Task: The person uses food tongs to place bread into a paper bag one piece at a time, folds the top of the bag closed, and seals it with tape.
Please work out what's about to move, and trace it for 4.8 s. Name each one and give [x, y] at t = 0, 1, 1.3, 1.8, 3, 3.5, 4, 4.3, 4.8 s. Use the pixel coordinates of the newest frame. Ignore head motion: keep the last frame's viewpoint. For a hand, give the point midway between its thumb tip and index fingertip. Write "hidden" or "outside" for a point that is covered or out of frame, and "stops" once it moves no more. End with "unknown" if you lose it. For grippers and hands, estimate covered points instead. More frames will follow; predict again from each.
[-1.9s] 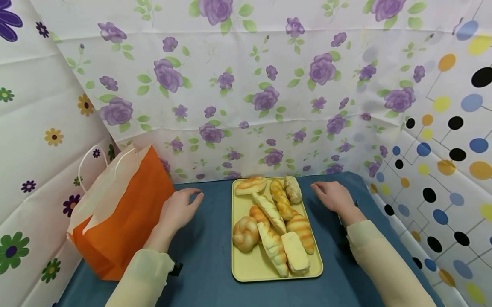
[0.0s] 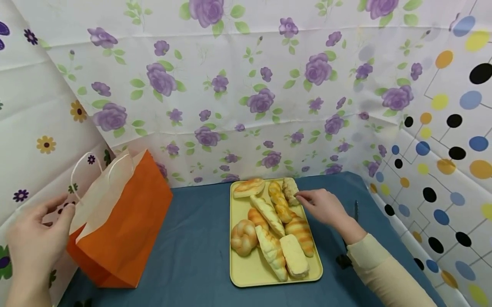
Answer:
orange paper bag: [121, 222] [120, 220] [123, 224] [136, 238] [153, 232] [153, 232] [150, 233] [146, 235] [143, 236]
left hand: [69, 199] [74, 213] [78, 210] [98, 205] [120, 197] [120, 193] [119, 193] [118, 193] [111, 181]
right hand: [291, 197] [282, 196] [280, 197] [272, 200] [227, 199] [215, 189] [196, 185] [191, 192] [197, 185]

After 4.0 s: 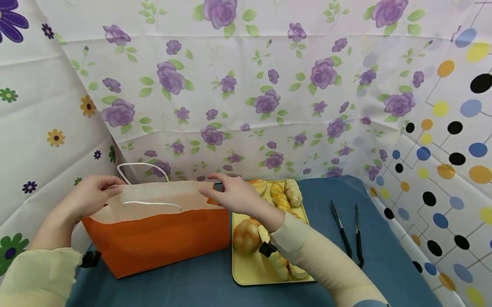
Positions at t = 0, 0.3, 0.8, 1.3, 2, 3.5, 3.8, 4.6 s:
left hand: [126, 188] [125, 188] [119, 176] [97, 189] [101, 198] [124, 195] [122, 194] [127, 195]
right hand: [202, 182] [196, 189] [203, 183] [207, 178] [212, 184] [204, 185] stops

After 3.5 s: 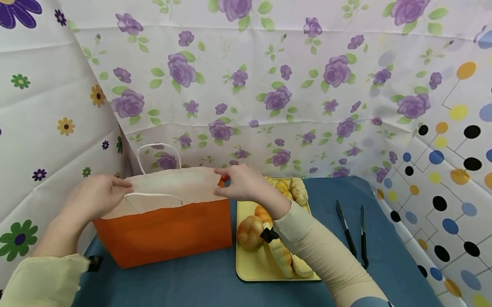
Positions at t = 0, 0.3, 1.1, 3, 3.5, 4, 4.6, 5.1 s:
orange paper bag: [165, 217] [164, 218] [167, 216] [167, 207] stops
left hand: [132, 187] [130, 187] [135, 188] [148, 188] [135, 184] stops
right hand: [212, 181] [212, 182] [211, 184] [341, 209] [350, 232] [350, 234] [350, 236] unknown

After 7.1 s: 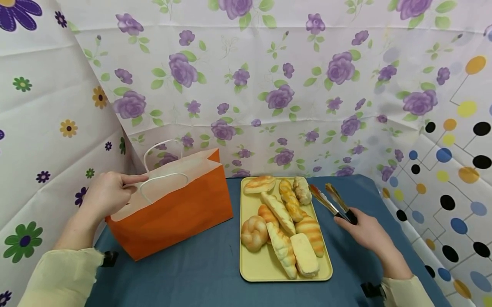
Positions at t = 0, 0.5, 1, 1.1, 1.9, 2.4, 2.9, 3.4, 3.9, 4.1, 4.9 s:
metal tongs with black handles: [338, 207] [324, 204] [311, 204] [310, 206] [306, 209] [305, 210] [307, 210] [307, 210] [308, 209] [309, 209] [314, 197]
long twisted yellow bread: [291, 200] [291, 200] [291, 200] [291, 200] [291, 200] [291, 200] [291, 200] [289, 201] [289, 201] [289, 201] [287, 178]
right hand: [337, 213] [322, 210] [312, 209] [311, 211] [309, 224] [307, 224] [307, 224] [307, 220] [310, 215] [311, 214] [315, 204]

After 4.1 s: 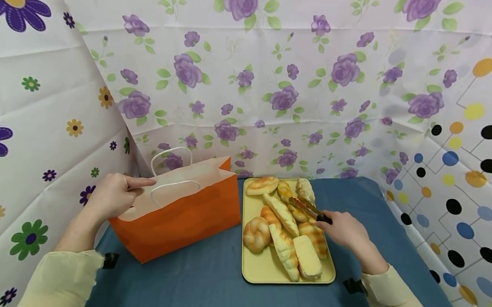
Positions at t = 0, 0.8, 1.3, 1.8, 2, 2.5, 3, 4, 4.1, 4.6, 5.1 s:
metal tongs with black handles: [312, 211] [317, 199] [301, 185] [278, 175] [272, 173] [261, 170] [252, 169] [229, 177] [229, 178] [227, 181] [219, 184]
long twisted yellow bread: [292, 202] [290, 179] [264, 161] [234, 162] [222, 164] [212, 170] [205, 172] [187, 186] [188, 187] [186, 192] [182, 199]
right hand: [314, 216] [318, 205] [306, 191] [289, 178] [281, 174] [272, 169] [265, 165] [241, 170] [241, 171] [235, 173] [230, 179]

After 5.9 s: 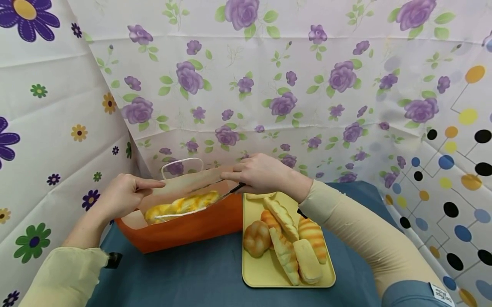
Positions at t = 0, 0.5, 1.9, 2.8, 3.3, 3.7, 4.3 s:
orange paper bag: [181, 219] [182, 214] [185, 209] stops
metal tongs with black handles: [218, 189] [218, 188] [281, 175] [320, 192] [319, 197] [308, 208] [304, 216]
right hand: [228, 184] [229, 182] [284, 180] [323, 203] [322, 204] [313, 215] [309, 223]

